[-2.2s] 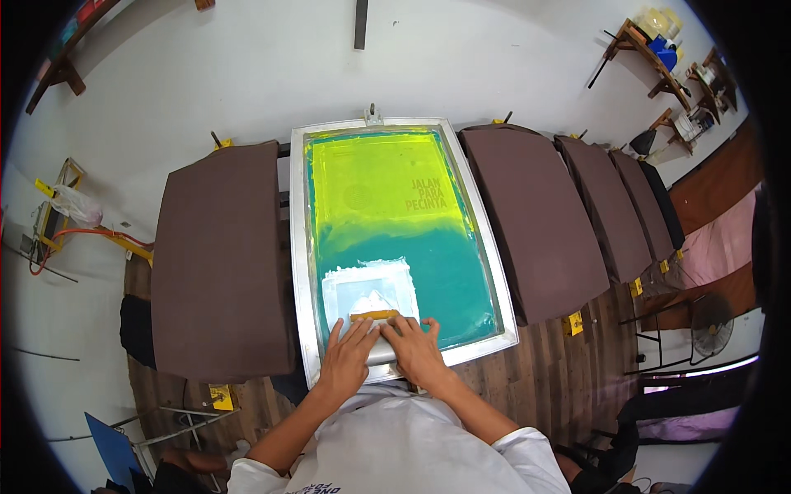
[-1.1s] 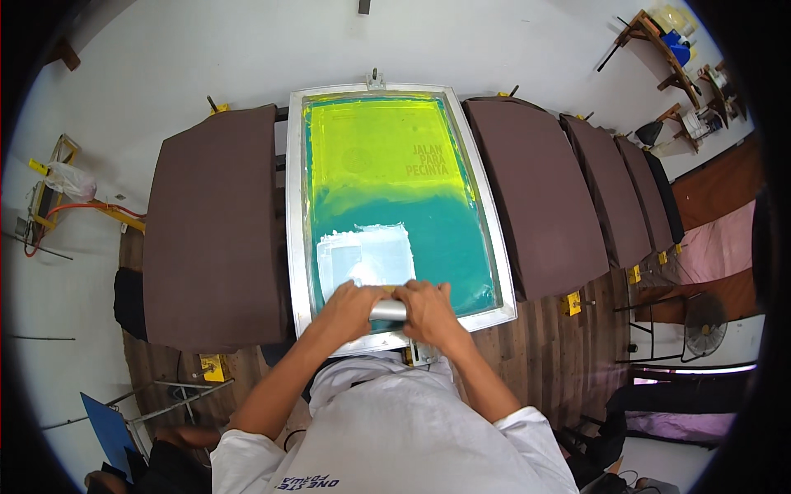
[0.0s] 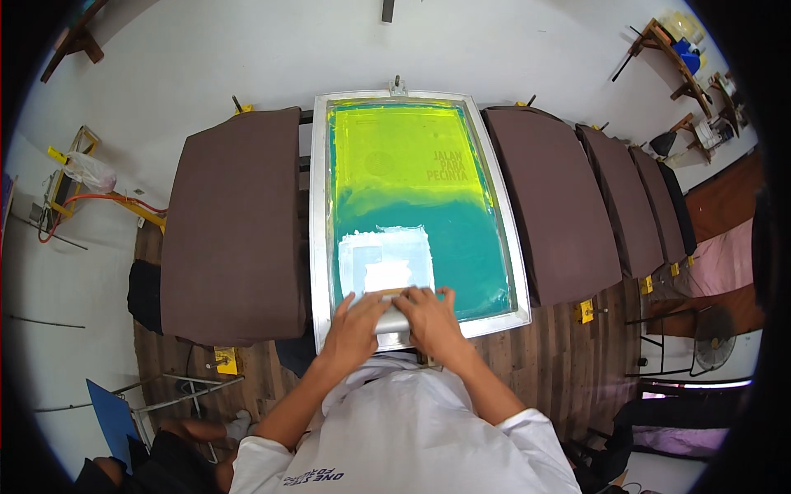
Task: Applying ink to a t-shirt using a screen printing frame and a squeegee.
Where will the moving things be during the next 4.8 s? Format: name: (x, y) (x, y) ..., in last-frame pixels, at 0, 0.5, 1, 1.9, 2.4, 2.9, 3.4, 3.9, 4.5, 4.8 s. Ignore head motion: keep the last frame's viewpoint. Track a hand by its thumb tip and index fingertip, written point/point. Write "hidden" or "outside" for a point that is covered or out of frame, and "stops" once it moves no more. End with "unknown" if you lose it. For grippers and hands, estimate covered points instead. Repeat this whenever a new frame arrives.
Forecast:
squeegee with metal handle and yellow blade: (392, 314) (388, 310) (388, 284) (390, 309) (394, 278) (389, 297) (385, 277) (388, 293) (387, 309) (381, 288)
left hand: (368, 330)/(388, 302) (363, 333)/(382, 302) (365, 301)/(388, 274) (367, 335)/(386, 303) (375, 289)/(401, 265) (359, 315)/(385, 287) (363, 282)/(385, 263) (364, 302)/(383, 276) (365, 322)/(384, 293) (361, 300)/(378, 278)
right hand: (416, 330)/(398, 301) (409, 324)/(393, 301) (412, 297)/(398, 274) (410, 320)/(397, 304) (412, 289)/(409, 273) (401, 305)/(393, 289) (408, 288)/(395, 267) (412, 299)/(394, 279) (409, 315)/(393, 296) (401, 298)/(389, 278)

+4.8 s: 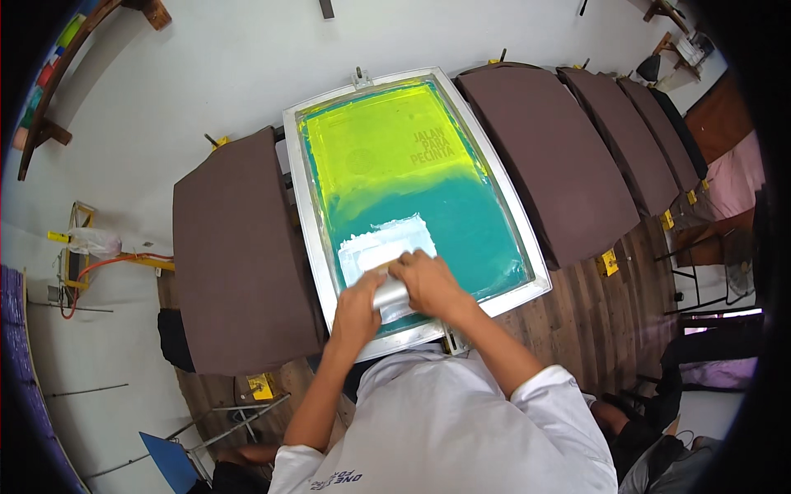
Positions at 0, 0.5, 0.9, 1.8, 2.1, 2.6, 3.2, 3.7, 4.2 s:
squeegee with metal handle and yellow blade: (389, 287) (385, 270) (413, 327) (402, 298) (407, 314) (406, 327) (387, 287) (399, 315) (404, 318)
left hand: (372, 303)/(383, 278) (372, 283)/(383, 259) (393, 345)/(403, 312) (381, 318)/(392, 289) (387, 330)/(400, 308) (386, 355)/(399, 321) (367, 306)/(381, 274) (383, 334)/(396, 311) (386, 340)/(397, 311)
right hand: (412, 292)/(396, 274) (410, 270)/(395, 257) (438, 335)/(414, 313) (425, 305)/(409, 284) (430, 315)/(412, 302) (430, 338)/(410, 311) (412, 294)/(396, 274) (425, 318)/(412, 307) (429, 333)/(411, 308)

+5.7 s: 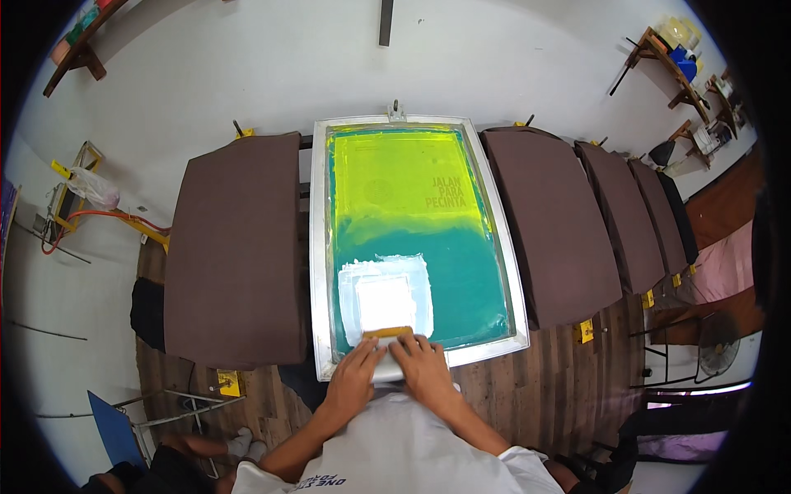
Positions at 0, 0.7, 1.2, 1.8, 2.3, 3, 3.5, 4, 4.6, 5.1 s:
squeegee with metal handle and yellow blade: (388, 354) (383, 312) (383, 313) (382, 320) (383, 325) (384, 326) (386, 333) (390, 342) (390, 351) (393, 357)
left hand: (364, 377)/(382, 350) (363, 332)/(376, 304) (368, 338)/(378, 305) (365, 344)/(377, 311) (365, 349)/(378, 315) (365, 354)/(378, 320) (369, 362)/(381, 328) (371, 368)/(384, 336) (368, 376)/(384, 345) (373, 380)/(386, 350)
right hand: (406, 365)/(395, 347) (399, 325)/(384, 301) (400, 329)/(384, 304) (399, 333)/(382, 309) (399, 333)/(387, 313) (399, 338)/(387, 318) (405, 349)/(389, 324) (410, 359)/(393, 331) (411, 368)/(393, 339) (411, 372)/(395, 346)

